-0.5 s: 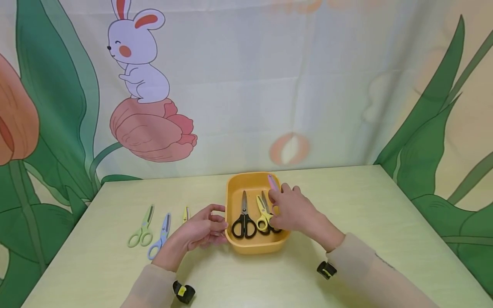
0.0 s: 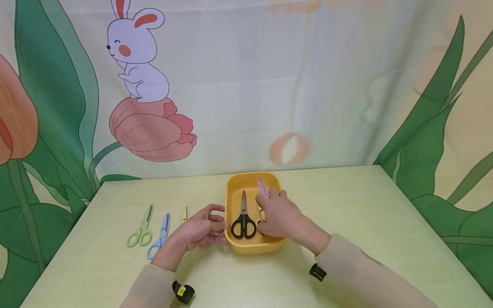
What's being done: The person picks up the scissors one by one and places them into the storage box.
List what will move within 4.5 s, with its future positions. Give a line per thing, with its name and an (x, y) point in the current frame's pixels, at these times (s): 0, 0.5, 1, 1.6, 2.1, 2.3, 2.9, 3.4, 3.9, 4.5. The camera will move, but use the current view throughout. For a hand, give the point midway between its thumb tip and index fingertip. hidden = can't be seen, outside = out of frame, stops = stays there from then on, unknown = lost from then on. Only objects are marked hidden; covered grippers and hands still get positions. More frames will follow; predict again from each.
pink scissors: (265, 194) (262, 199) (265, 205) (266, 206) (267, 213) stops
left hand: (224, 209) (224, 210) (224, 210) (224, 210) (224, 210) (224, 209) (224, 209) (224, 209) (222, 208) (217, 219)
right hand: (255, 209) (250, 211) (253, 217) (252, 216) (254, 201) (260, 194) (273, 192) (275, 196) stops

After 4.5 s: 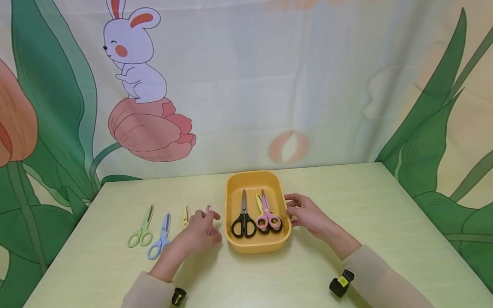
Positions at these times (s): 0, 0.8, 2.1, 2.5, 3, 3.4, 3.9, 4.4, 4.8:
pink scissors: (209, 219) (209, 219) (205, 204) (206, 194) (223, 191) (237, 192) (246, 196) (245, 204) (245, 205)
left hand: (217, 219) (214, 224) (213, 213) (215, 206) (229, 204) (241, 205) (250, 212) (247, 213) (248, 216)

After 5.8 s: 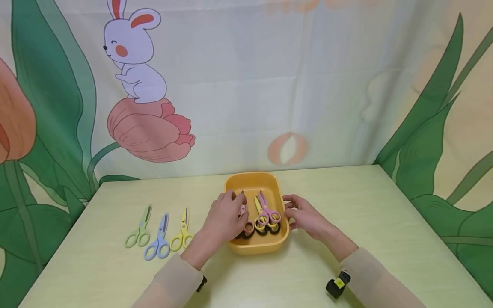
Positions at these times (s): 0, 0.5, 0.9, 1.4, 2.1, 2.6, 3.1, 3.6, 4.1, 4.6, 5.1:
yellow scissors: (184, 230) (184, 230) (184, 230) (184, 230) (185, 223) (189, 219) (191, 217) (195, 211) (199, 199) (211, 194) (230, 192)
left hand: (242, 204) (227, 199) (212, 201) (200, 218) (196, 227) (201, 221) (199, 224) (201, 217) (207, 206) (219, 203) (235, 202)

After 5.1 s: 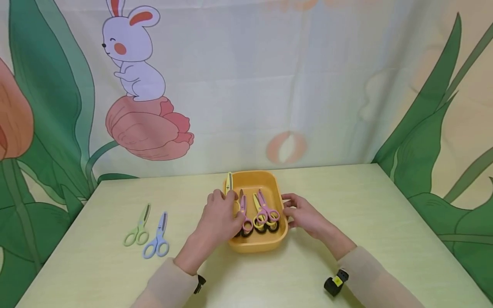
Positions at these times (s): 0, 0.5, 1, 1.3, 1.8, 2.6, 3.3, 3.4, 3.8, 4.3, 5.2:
yellow scissors: (229, 191) (242, 197) (243, 205) (241, 206) (240, 207) stops
blue scissors: (159, 236) (159, 236) (159, 236) (159, 236) (159, 236) (159, 236) (159, 236) (159, 236) (159, 236) (172, 219) (172, 221)
left hand: (234, 201) (243, 207) (244, 216) (243, 217) (247, 204) (215, 200) (191, 215) (188, 217) (185, 221) (194, 213) (186, 221)

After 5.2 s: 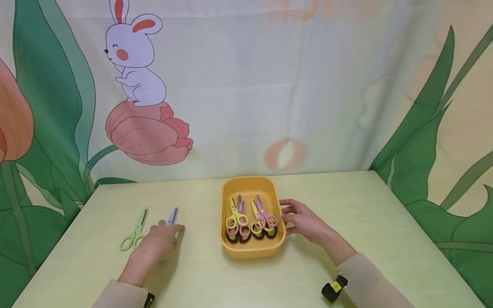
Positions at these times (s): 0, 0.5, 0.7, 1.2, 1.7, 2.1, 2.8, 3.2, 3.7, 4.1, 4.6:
blue scissors: (170, 223) (171, 222) (170, 222) (174, 215) (184, 205) (188, 200) (205, 197) (218, 194) (234, 194) (241, 201) (241, 205)
left hand: (183, 226) (181, 226) (181, 226) (187, 220) (194, 211) (200, 206) (214, 204) (225, 203) (238, 205) (246, 209) (245, 209)

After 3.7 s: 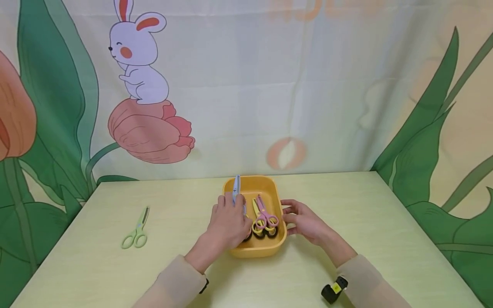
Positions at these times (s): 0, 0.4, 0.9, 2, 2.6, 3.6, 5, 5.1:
blue scissors: (236, 193) (243, 200) (242, 204) stops
left hand: (239, 204) (247, 208) (246, 208) (245, 212) (242, 207) (210, 207) (173, 223) (173, 223)

